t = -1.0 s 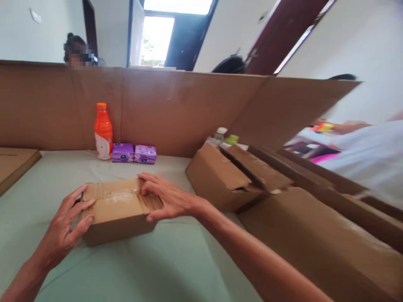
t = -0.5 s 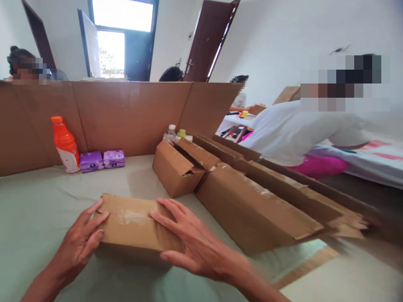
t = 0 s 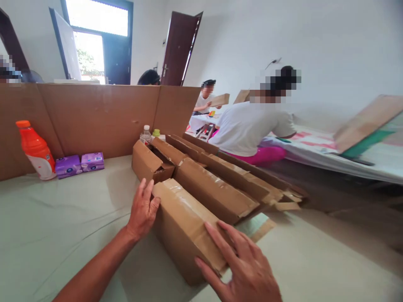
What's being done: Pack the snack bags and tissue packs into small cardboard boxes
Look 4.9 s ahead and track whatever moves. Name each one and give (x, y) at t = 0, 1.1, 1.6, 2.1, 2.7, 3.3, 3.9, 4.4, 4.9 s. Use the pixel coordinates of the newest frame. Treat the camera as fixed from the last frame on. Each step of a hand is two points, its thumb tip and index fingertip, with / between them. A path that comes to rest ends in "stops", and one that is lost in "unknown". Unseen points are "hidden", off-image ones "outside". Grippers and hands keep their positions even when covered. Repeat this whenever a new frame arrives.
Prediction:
small taped cardboard box: (186, 228) (184, 211) (184, 211) (184, 211) (184, 211) (177, 200) (194, 216) (185, 209) (185, 209)
red rice cracker bag: hidden hidden hidden hidden hidden (174, 193) (145, 213) (106, 240) (55, 180)
left hand: (157, 200)/(156, 186) outside outside outside (158, 264)/(168, 240) (173, 220)/(185, 222) (172, 219)/(183, 209) (77, 240)/(79, 200) (41, 177)/(27, 171)
right hand: (200, 255)/(207, 224) (164, 278)/(156, 261) (160, 279)/(153, 265) outside (227, 240)/(238, 212) (190, 199)/(196, 203) unknown

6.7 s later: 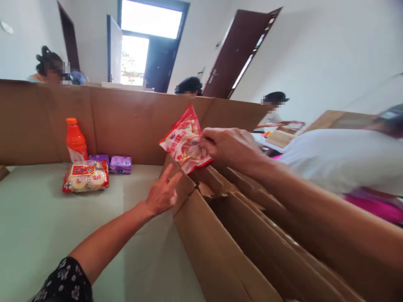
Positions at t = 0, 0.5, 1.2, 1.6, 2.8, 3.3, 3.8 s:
small brown cardboard box: (183, 185) (182, 174) stops
small brown cardboard box: (296, 247) (296, 247) (296, 247) (296, 247) (286, 239) (281, 232) (281, 232)
pink snack bag: (187, 143) (124, 182) (127, 178) stops
red and cream snack bag: hidden hidden hidden hidden (265, 198) (278, 202) (107, 154)
left hand: (170, 192)/(178, 178) (99, 216)/(105, 209) (113, 212)/(117, 207) (178, 211)/(187, 204) (276, 227)/(291, 237) (313, 231)/(259, 176) (112, 162)/(114, 161)
right hand: (198, 143)/(198, 145) (130, 172)/(129, 171) (255, 189)/(244, 190) (291, 234)/(276, 230) (277, 209)/(281, 218) (306, 204)/(289, 207) (337, 201)/(314, 196)

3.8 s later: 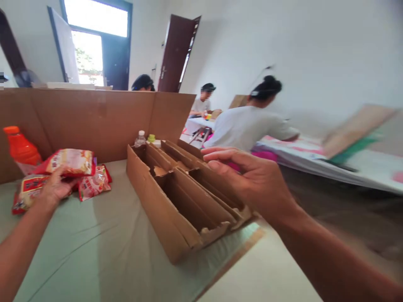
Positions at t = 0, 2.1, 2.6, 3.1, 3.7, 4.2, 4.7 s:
red and cream snack bag: (68, 163) (81, 159) stops
red and cream snack bag: hidden (149, 151) (59, 171) stops
left hand: (72, 170)/(74, 168) (144, 155)/(139, 154) (51, 172)/(55, 174) (78, 178)/(72, 178) (200, 173)/(210, 164) (218, 181)/(232, 184) unknown
right hand: (212, 164)/(205, 164) (158, 144)/(160, 152) (122, 177)/(121, 178) (205, 154)/(200, 156) (242, 176)/(234, 181) (228, 182)/(227, 180) (221, 187)/(224, 184)

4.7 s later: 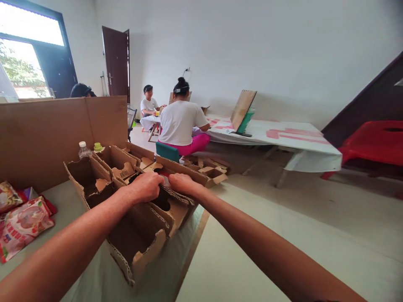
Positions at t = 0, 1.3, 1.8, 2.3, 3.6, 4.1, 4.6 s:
small brown cardboard box: (140, 155) (140, 155) (140, 155) hidden (135, 156) (130, 157) (124, 158)
white and red snack pouch: (165, 180) (164, 181) (179, 152) (66, 221) outside stops
right hand: (165, 188)/(167, 183) (170, 188)/(174, 186) (193, 148)/(193, 153) outside/(7, 293) (131, 159)/(134, 157) unknown

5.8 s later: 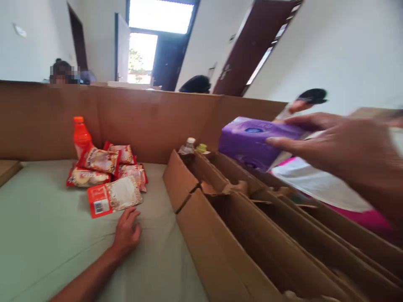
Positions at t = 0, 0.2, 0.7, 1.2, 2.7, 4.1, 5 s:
small taped cardboard box: (236, 252) (236, 252) (236, 252) (236, 252) (116, 229) (103, 221) (97, 224)
purple tissue pack: (255, 143) (179, 157) (62, 200) (65, 193) (65, 193) (8, 200) (104, 219)
left hand: (134, 226)/(139, 214) (125, 231)/(127, 213) (53, 225)/(43, 210) (73, 215)/(71, 202) (75, 266)/(72, 238) (3, 202)/outside (92, 224)/(104, 211)
right hand: (254, 134)/(271, 125) (184, 150)/(192, 136) (72, 194)/(69, 188) (118, 238)/(110, 230) (129, 264)/(133, 255) (128, 252)/(129, 245) (132, 253)/(126, 241)

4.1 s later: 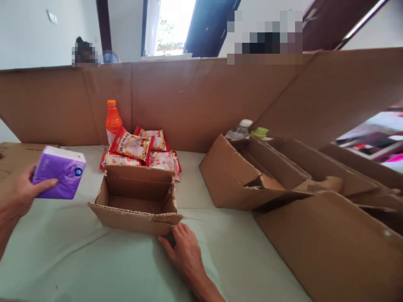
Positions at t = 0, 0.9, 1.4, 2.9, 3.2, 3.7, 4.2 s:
small taped cardboard box: (137, 201) (134, 203) (138, 207) (118, 222) (100, 227) (84, 219) (23, 163)
purple tissue pack: (60, 173) (143, 199) (139, 203) hidden hidden hidden hidden
left hand: (57, 175)/(52, 168) (132, 203)/(141, 192) (99, 211)/(103, 204) (93, 226)/(100, 204) (72, 264)/(79, 237) (66, 253)/(62, 230) (19, 166)/(11, 162)
right hand: (162, 233)/(163, 227) (166, 235)/(160, 222) (177, 234)/(179, 216) (154, 217)/(144, 206) (133, 208)/(125, 210) (112, 197)/(113, 195) (108, 210)/(107, 210)

